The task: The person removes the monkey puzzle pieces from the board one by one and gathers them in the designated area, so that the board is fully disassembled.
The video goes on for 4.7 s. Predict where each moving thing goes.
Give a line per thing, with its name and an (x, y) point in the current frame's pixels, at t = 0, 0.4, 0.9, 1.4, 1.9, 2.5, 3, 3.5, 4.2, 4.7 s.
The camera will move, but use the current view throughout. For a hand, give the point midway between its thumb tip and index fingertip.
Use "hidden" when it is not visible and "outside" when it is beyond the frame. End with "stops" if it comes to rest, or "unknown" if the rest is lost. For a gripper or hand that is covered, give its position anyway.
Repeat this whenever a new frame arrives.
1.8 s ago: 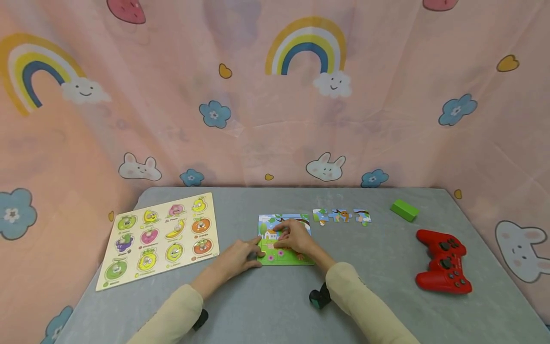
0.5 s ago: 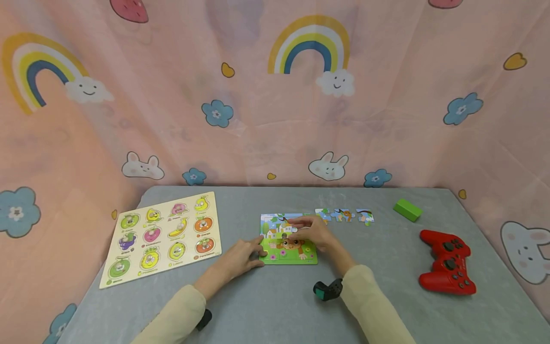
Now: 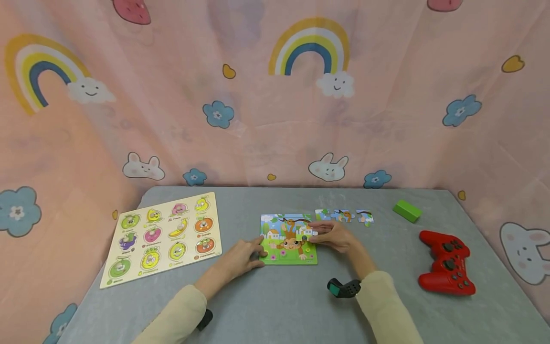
jigsaw piece with white house: (307, 232) (322, 232) (328, 233) stops
right hand: (316, 232) (329, 231) (337, 231) (337, 232) (338, 233) (340, 233) (340, 227) (325, 229) (306, 230) (301, 235)

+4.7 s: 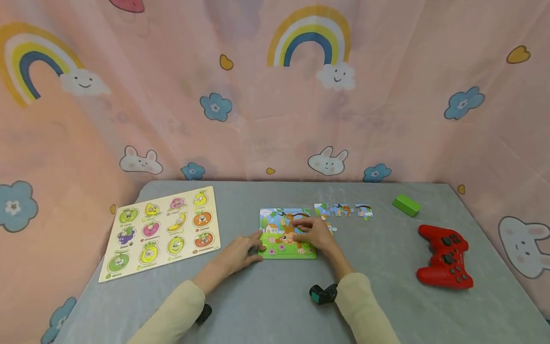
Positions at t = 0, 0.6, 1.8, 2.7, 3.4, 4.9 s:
jigsaw piece with monkey head: (288, 231) (288, 230) (287, 228) (290, 231) (311, 229) (346, 229)
right hand: (300, 229) (299, 230) (298, 231) (303, 227) (324, 225) (359, 225)

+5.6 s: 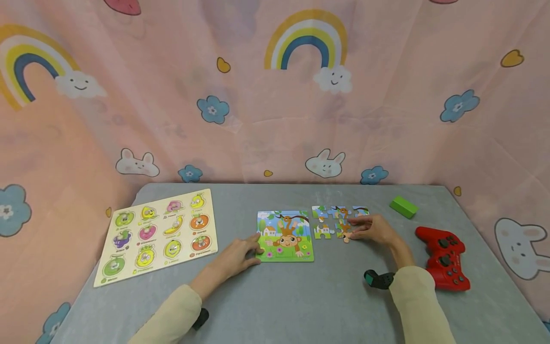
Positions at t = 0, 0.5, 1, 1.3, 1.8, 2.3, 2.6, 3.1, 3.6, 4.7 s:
jigsaw piece with monkey ear and trees: (302, 232) (302, 232) (302, 232) (302, 232) (302, 232) (301, 232) (299, 232) (302, 231) (310, 232) (340, 230)
right hand: (356, 227) (352, 223) (329, 226) (320, 227) (312, 231) (310, 233) (309, 233) (316, 230) (324, 230) (353, 228)

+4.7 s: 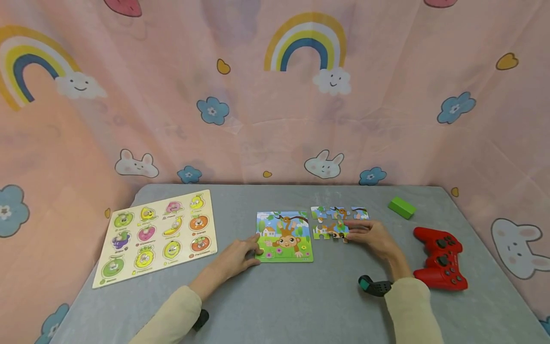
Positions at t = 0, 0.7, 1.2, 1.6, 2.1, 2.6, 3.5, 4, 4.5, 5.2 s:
jigsaw piece with monkey ear and trees: (339, 230) (355, 229) (365, 230) stops
right hand: (352, 229) (368, 229) (378, 230) (376, 228) (375, 230) (375, 231) (368, 229) (343, 234) (312, 235) (281, 244)

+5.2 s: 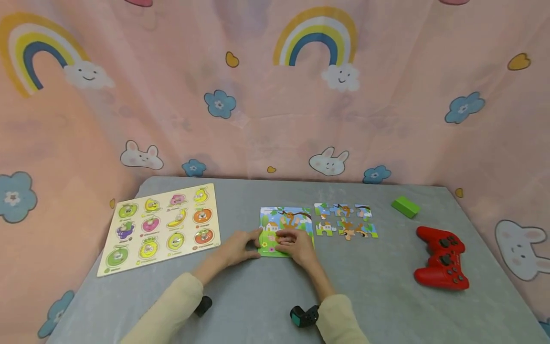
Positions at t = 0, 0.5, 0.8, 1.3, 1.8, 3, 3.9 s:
green corner jigsaw piece with flowers: (270, 246) (270, 245) (270, 244) (268, 242) (295, 240) (327, 249) (328, 250)
right hand: (284, 240) (282, 241) (280, 244) (279, 241) (307, 238) (336, 248) (328, 238)

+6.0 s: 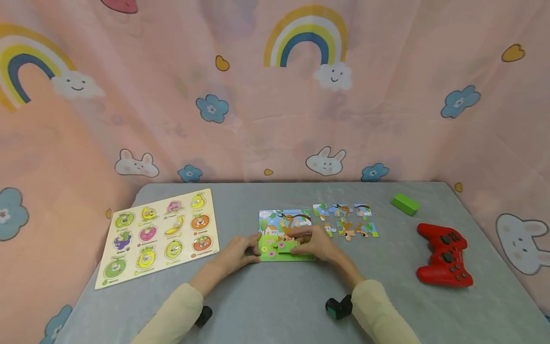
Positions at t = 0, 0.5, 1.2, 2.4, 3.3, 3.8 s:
green edge jigsaw piece with monkey chin: (287, 246) (301, 245) (327, 245) (352, 252) (355, 253) (357, 253)
right hand: (297, 243) (312, 241) (337, 240) (363, 249) (333, 240) (312, 244)

